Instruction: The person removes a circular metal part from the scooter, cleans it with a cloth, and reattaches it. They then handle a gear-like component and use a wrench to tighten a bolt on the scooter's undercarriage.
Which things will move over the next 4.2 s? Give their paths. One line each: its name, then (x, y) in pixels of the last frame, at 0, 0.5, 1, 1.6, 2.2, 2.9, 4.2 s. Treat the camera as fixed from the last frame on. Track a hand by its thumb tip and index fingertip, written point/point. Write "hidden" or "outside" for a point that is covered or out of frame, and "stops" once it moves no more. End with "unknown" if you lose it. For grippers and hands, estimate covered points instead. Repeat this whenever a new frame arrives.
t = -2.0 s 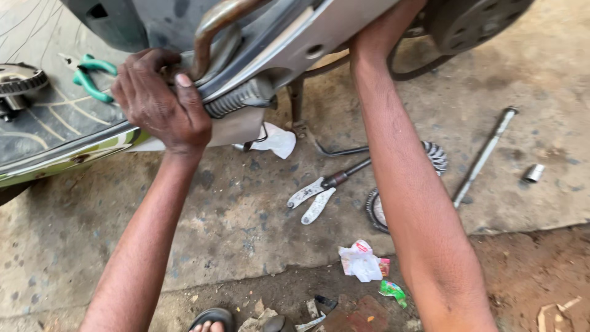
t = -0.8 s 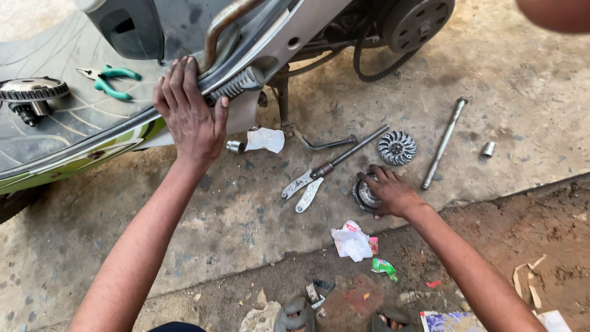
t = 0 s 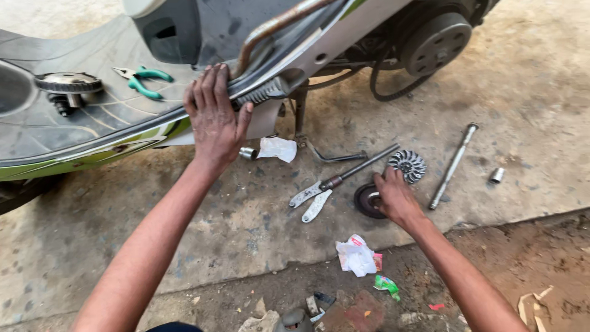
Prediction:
dark toothed gear disc: (372, 200) (353, 143) (330, 140) (340, 76) hidden hidden hidden
left hand: (250, 104)/(223, 68) (341, 149)/(333, 129) (323, 137)/(321, 128) (298, 118)/(308, 79) (275, 117)/(304, 80) (282, 115)/(295, 87) (272, 114)/(288, 84)
right hand: (381, 206)/(376, 179) (364, 140)/(368, 121) (319, 171)/(333, 100) (306, 95)/(374, 48) (310, 49)/(337, 36) (299, 55)/(322, 46) (297, 47)/(310, 42)

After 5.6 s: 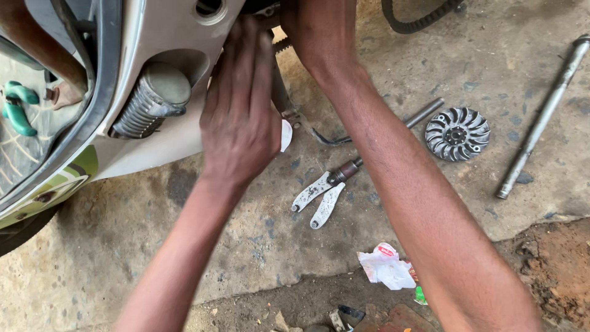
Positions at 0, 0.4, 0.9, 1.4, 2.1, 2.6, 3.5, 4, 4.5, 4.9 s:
finned variator pulley: outside outside outside outside outside outside outside outside (15, 103) (5, 112)
left hand: (270, 108)/(289, 65) (270, 58)/outside (263, 42)/(253, 5) (254, 32)/(248, 5) (275, 40)/(265, 3) (279, 26)/outside (239, 261)/(251, 232) (20, 191)/(19, 192) outside/(3, 111) outside

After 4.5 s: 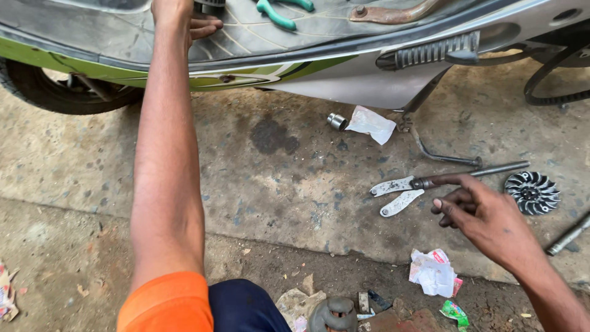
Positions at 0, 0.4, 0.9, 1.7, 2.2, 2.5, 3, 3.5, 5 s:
finned variator pulley: (208, 3) (203, 5) (226, 9) (469, 176) (420, 196) (421, 198) (425, 198) (428, 204) (424, 199)
silver ramp plate: hidden hidden hidden (486, 185) (434, 204) (429, 201) (437, 198) (491, 184) (442, 202)
left hand: outside/(182, 2) outside outside (424, 154)/(409, 143) (378, 164)/(434, 160) (387, 174)/(432, 170) (391, 176)/(433, 171) (392, 178)/(438, 173) (388, 174)/(440, 167)
right hand: (439, 204)/(440, 188) (450, 208)/(456, 185) (431, 150)/(425, 136) (494, 176)/(483, 156) (440, 195)/(453, 171) (425, 218)/(428, 201) (440, 217)/(441, 198) (491, 207)/(495, 188) (444, 221)/(439, 200)

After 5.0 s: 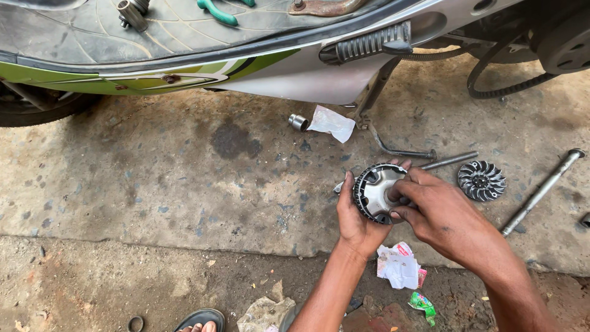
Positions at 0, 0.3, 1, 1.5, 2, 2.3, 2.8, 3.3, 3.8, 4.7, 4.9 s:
finned variator pulley: (383, 194) (383, 192) (379, 191) (363, 190) (359, 193) (372, 198) (399, 219) (406, 225) (406, 226) (408, 210) (408, 210)
silver ramp plate: (386, 192) (387, 190) (380, 190) (363, 189) (360, 192) (375, 196) (431, 181) (415, 183) (415, 188) (415, 172) (416, 172)
small black slider clip: hidden hidden hidden (457, 214) (457, 214) (457, 214) (457, 215) (458, 217) (458, 218) (437, 169) (446, 164)
left hand: (347, 171)/(396, 161) (346, 171)/(395, 158) (350, 173)/(384, 160) (334, 173)/(361, 162) (329, 177)/(362, 166) (345, 183)/(374, 177) (381, 190)/(396, 183) (398, 194)/(404, 193) (398, 196)/(405, 194) (398, 180)/(402, 175) (398, 180)/(401, 176)
right hand: (401, 213)/(395, 193) (398, 212)/(397, 193) (386, 200)/(394, 181) (430, 163)/(419, 163) (370, 212)/(369, 190) (382, 218)/(384, 203) (432, 210)/(439, 180) (425, 201)/(424, 183) (461, 217)/(461, 213) (447, 174)/(446, 165) (453, 173)/(453, 163)

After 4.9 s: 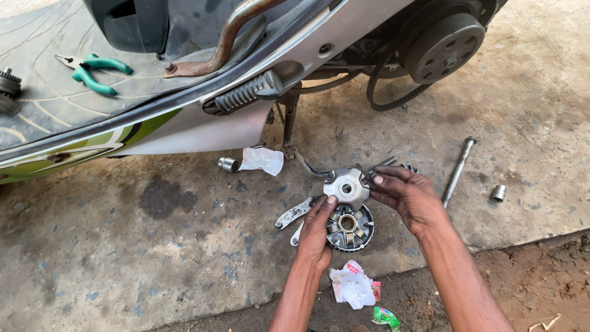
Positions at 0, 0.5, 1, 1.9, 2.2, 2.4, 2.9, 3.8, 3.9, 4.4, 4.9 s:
finned variator pulley: (348, 226) (350, 228) (351, 232) (350, 218) (350, 217) (350, 216) (349, 215) (350, 202) (354, 195) (382, 176) (383, 168)
silver ramp plate: (347, 188) (349, 191) (347, 191) (356, 217) (358, 215) (357, 214) (352, 214) hidden hidden hidden hidden
steel pulley sleeve: (0, 102) (0, 102) (0, 102) (0, 102) (0, 102) (0, 102) (0, 102) (0, 102) (0, 102) (0, 102) outside
left hand: (332, 200)/(336, 195) (335, 202)/(339, 196) (337, 205)/(343, 200) (303, 198)/(330, 182) (304, 199)/(331, 181) (303, 199)/(331, 180) (321, 200)/(332, 182) (315, 181)/(321, 171) (294, 168)/(294, 159) outside (16, 65)/outside
right hand: (377, 183)/(375, 173) (373, 185)/(369, 177) (355, 223)/(344, 167) (361, 251)/(349, 196) (362, 245)/(344, 191) (365, 246)/(345, 194) (359, 243)/(339, 190) (371, 214)/(355, 188) (369, 209)/(360, 182) (380, 193)/(391, 168) (393, 178)/(389, 156)

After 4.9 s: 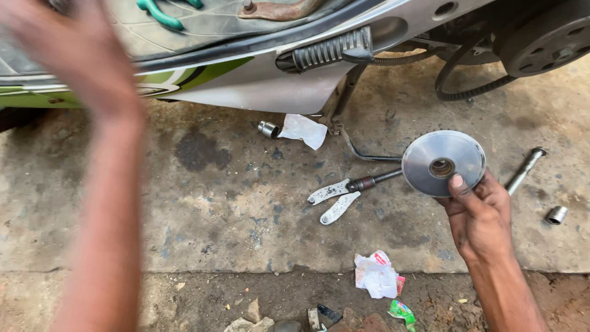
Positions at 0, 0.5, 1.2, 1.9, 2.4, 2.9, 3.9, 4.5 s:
finned variator pulley: (443, 164) (442, 162) (437, 163) (432, 166) (391, 181) (425, 112) hidden hidden
steel pulley sleeve: (61, 5) (430, 172) (412, 176) (407, 173) (412, 151) (417, 129) hidden hidden
left hand: outside (434, 187)/(423, 165) (418, 186)/(412, 185) (409, 178)/(406, 175) (345, 138)/(384, 144) (417, 143)/(391, 110) (405, 46)/(410, 57) (399, 35)/(407, 34)
right hand: (454, 177)/(453, 152) (445, 180)/(455, 160) (441, 183)/(453, 151) (438, 180)/(456, 158) (393, 201)/(407, 175) (446, 135)/(444, 106) (447, 26)/(454, 11) (435, 24)/(442, 15)

